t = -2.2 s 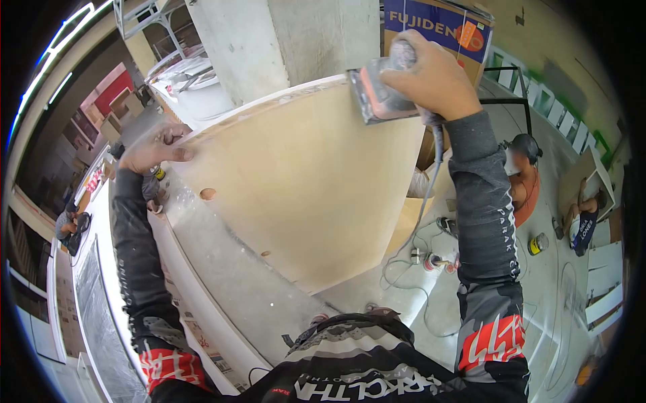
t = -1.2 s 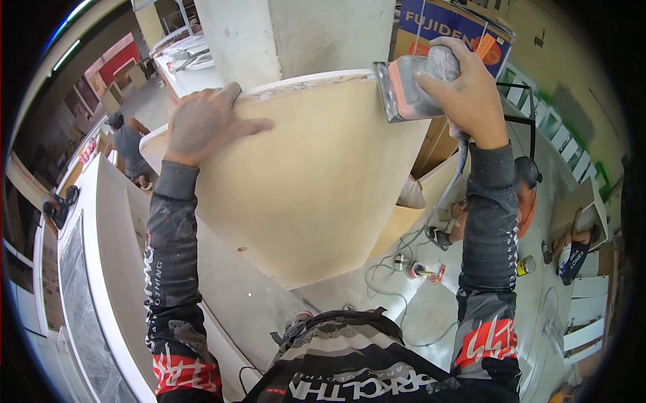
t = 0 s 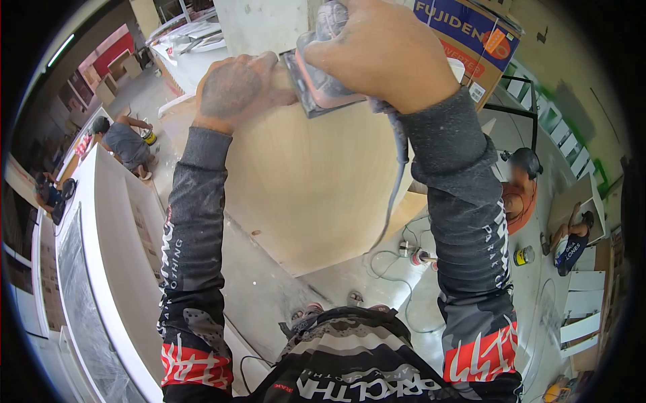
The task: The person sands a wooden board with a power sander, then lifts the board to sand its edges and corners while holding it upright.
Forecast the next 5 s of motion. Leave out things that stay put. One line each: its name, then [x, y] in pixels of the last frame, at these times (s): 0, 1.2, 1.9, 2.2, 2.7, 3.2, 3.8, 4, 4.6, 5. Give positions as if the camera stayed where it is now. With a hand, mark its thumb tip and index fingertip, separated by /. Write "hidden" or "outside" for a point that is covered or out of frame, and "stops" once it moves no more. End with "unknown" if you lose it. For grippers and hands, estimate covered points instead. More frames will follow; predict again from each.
gray and orange power sander: [321, 73] [424, 68] [383, 63] [401, 64] [425, 65] [382, 64] [355, 69] [347, 69] [336, 73] [337, 70]
light plywood board with white edge: [308, 171] [339, 150] [330, 159] [326, 174] [335, 154] [323, 157] [316, 164] [311, 166] [297, 174] [295, 176]
left hand: [300, 98]/[265, 69] [287, 98]/[246, 81] [289, 95]/[248, 76] [282, 98]/[246, 77] [284, 97]/[245, 80] [288, 99]/[250, 78] [295, 102]/[257, 76] [298, 101]/[260, 75] [303, 101]/[265, 72] [304, 102]/[269, 74]
right hand: [331, 41]/[357, 10] [435, 49]/[448, 29] [395, 38]/[408, 24] [317, 56]/[334, 18] [434, 43]/[447, 27] [393, 41]/[413, 20] [361, 40]/[387, 11] [355, 40]/[380, 9] [343, 39]/[369, 3] [341, 41]/[368, 2]

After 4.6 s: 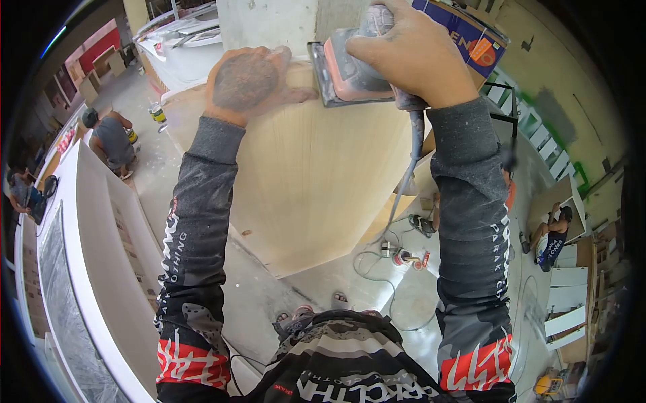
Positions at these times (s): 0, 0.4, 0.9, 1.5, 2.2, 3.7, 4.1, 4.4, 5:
gray and orange power sander: [353, 69] [354, 67] [415, 70] [410, 69] [413, 66] [449, 75] [420, 73] [438, 75] [462, 77]
light plywood board with white edge: [301, 166] [299, 168] [314, 155] [330, 149] [348, 148] [350, 143] [345, 150] [339, 152] [351, 140]
left hand: [311, 95]/[275, 64] [312, 95]/[278, 66] [308, 96]/[273, 67] [300, 92]/[263, 70] [296, 93]/[264, 69] [289, 94]/[257, 68] stops
right hand: [365, 39]/[388, 10] [364, 40]/[387, 8] [425, 50]/[439, 28] [414, 51]/[429, 28] [426, 46]/[432, 30] [460, 64]/[470, 50] [430, 58]/[441, 39] [409, 52]/[411, 33] [470, 66]/[481, 54]

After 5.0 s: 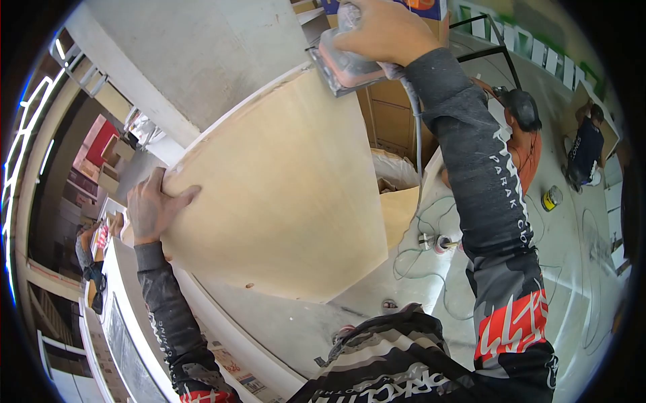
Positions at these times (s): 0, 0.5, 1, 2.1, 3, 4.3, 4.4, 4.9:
gray and orange power sander: [345, 56] [339, 57] hidden hidden hidden [264, 115] [276, 105] [336, 60]
light plywood board with white edge: [278, 191] [278, 194] [276, 201] [280, 189] [270, 216] [267, 232] [269, 209] [282, 196]
right hand: [339, 38]/[354, 8] [329, 40]/[343, 11] [225, 98]/[223, 70] unknown

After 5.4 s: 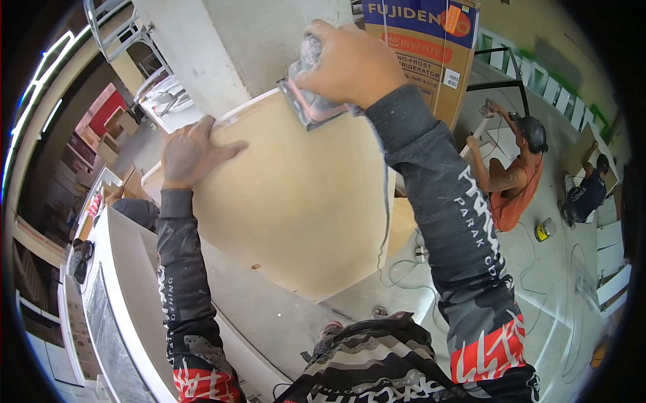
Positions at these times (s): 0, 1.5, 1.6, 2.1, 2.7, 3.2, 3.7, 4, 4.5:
gray and orange power sander: [311, 93] [299, 100] [277, 112] [285, 108] [337, 94] [281, 115] [318, 105] [234, 141] [251, 133]
light plywood board with white edge: [293, 196] [254, 224] [255, 224] [251, 224] [258, 221] [251, 229] [244, 228] [232, 235] [233, 232]
left hand: [243, 145]/[210, 134] [250, 167]/[226, 142] [251, 165]/[227, 140] [247, 166]/[226, 142] [249, 162]/[228, 139] [240, 170]/[224, 145] [188, 195]/[182, 165] stops
right hand: [308, 71]/[316, 31] [290, 84]/[309, 36] [268, 95]/[286, 43] [275, 93]/[294, 45] [331, 80]/[349, 43] [275, 100]/[289, 49] [313, 88]/[328, 46] [225, 128]/[234, 73] [237, 120]/[249, 63]

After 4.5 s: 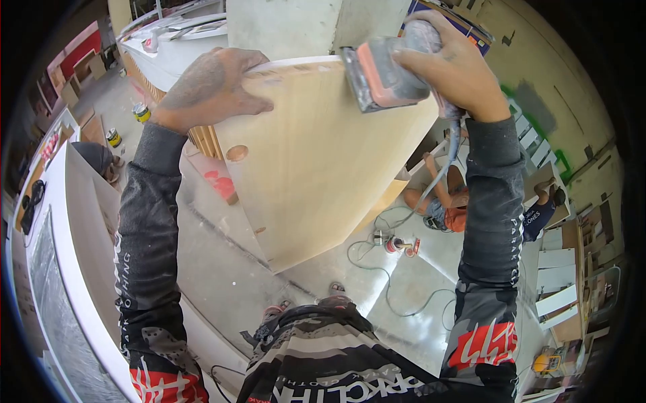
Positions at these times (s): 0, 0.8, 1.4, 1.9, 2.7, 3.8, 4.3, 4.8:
gray and orange power sander: [389, 71] [355, 70] [394, 71] [400, 71] [328, 61] [399, 73] [339, 68] [328, 70]
light plywood board with white edge: [308, 156] [311, 160] [314, 155] [317, 152] [311, 165] [312, 158] [312, 171] [301, 169]
left hand: [262, 101]/[258, 69] [263, 97]/[258, 62] [261, 98]/[257, 66] [260, 101]/[255, 71] [262, 95]/[258, 63] [236, 110]/[242, 80] [253, 121]/[249, 91] [256, 124]/[252, 89]
right hand: [398, 55]/[411, 24] [370, 46]/[384, 12] [408, 54]/[420, 27] [412, 54]/[422, 31] [336, 29]/[357, 7] [413, 53]/[424, 27] [349, 48]/[362, 7] [338, 48]/[360, 7]

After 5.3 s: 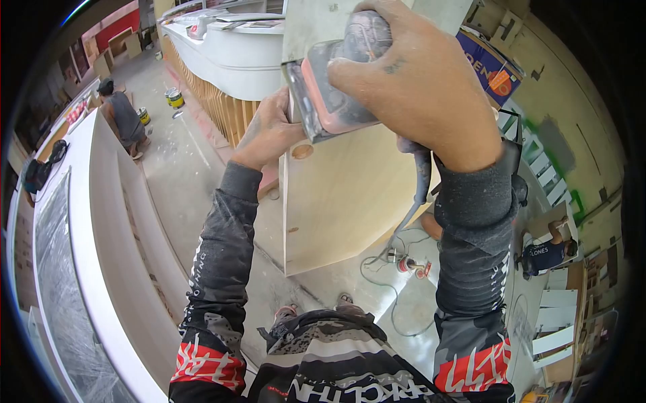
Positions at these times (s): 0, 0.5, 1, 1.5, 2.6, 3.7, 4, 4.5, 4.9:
gray and orange power sander: [338, 85] [350, 86] [367, 83] [357, 82] [330, 88] [467, 102] [464, 95] [390, 63] [347, 52]
light plywood board with white edge: [345, 183] [342, 180] [343, 172] [341, 175] [348, 179] [360, 151] [367, 155] [364, 167] [364, 166]
left hand: [318, 124]/[317, 98] [317, 121]/[315, 94] [320, 120]/[318, 89] [317, 118]/[316, 93] [309, 117]/[307, 95] [285, 112]/[288, 88] [291, 115]/[292, 90] [307, 120]/[303, 91] [312, 123]/[309, 95]
right hand: [347, 64]/[376, 22] [357, 69]/[375, 26] [375, 62]/[393, 26] [363, 58]/[380, 23] [350, 76]/[366, 48] [479, 89]/[487, 74] [474, 79]/[476, 59] [382, 32]/[380, 16] [332, 23]/[339, 23]

